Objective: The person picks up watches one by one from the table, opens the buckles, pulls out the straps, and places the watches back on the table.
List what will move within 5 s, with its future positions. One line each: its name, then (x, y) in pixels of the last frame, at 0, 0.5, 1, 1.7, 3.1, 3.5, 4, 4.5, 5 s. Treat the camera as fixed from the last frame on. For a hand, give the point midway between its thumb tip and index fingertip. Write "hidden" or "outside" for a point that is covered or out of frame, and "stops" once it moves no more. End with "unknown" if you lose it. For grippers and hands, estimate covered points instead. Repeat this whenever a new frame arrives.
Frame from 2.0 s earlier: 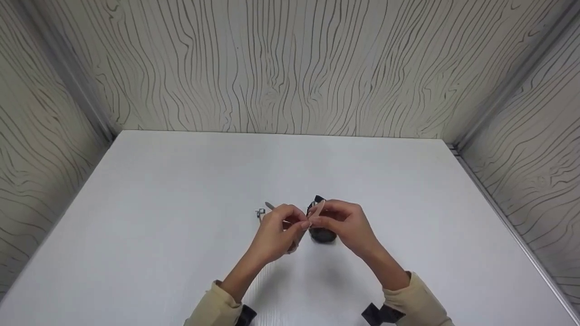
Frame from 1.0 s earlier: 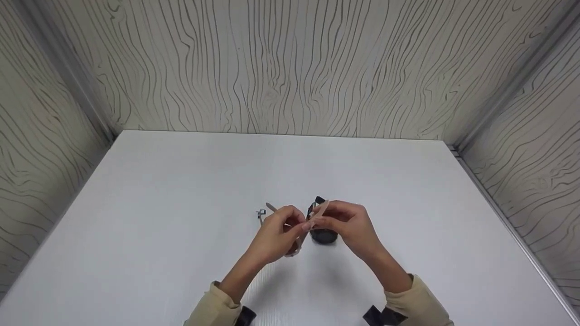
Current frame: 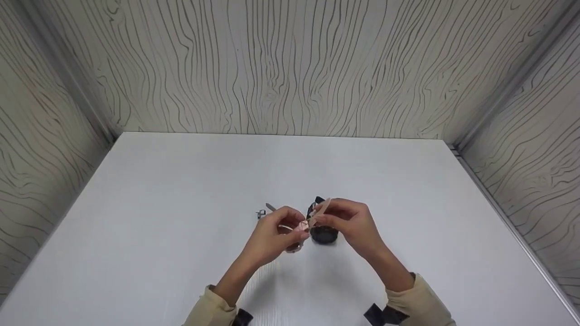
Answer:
pink wristwatch: (304, 229) (303, 231) (301, 232) (301, 229) (301, 229) (297, 230) (290, 230) (280, 233) (265, 234)
left hand: (313, 234) (309, 235) (309, 232) (307, 229) (299, 223) (291, 222) (283, 224) (273, 226) (257, 228)
right hand: (322, 222) (321, 221) (315, 230) (314, 230) (316, 232) (316, 229) (308, 228) (296, 230) (286, 231)

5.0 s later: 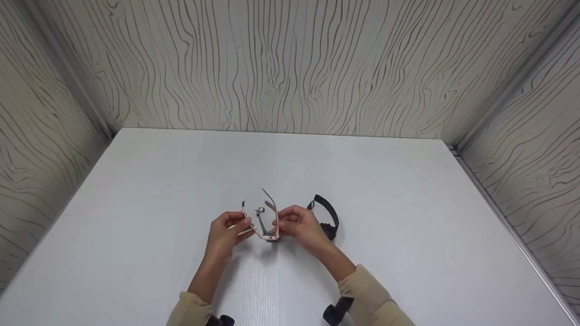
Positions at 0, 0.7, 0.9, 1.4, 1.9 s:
pink wristwatch: (264, 232) (245, 234) (239, 236) (233, 240) (232, 241)
left hand: (256, 225) (236, 228) (232, 231) (225, 236) (223, 238)
right hand: (284, 229) (265, 234) (259, 239) (252, 244) (254, 245)

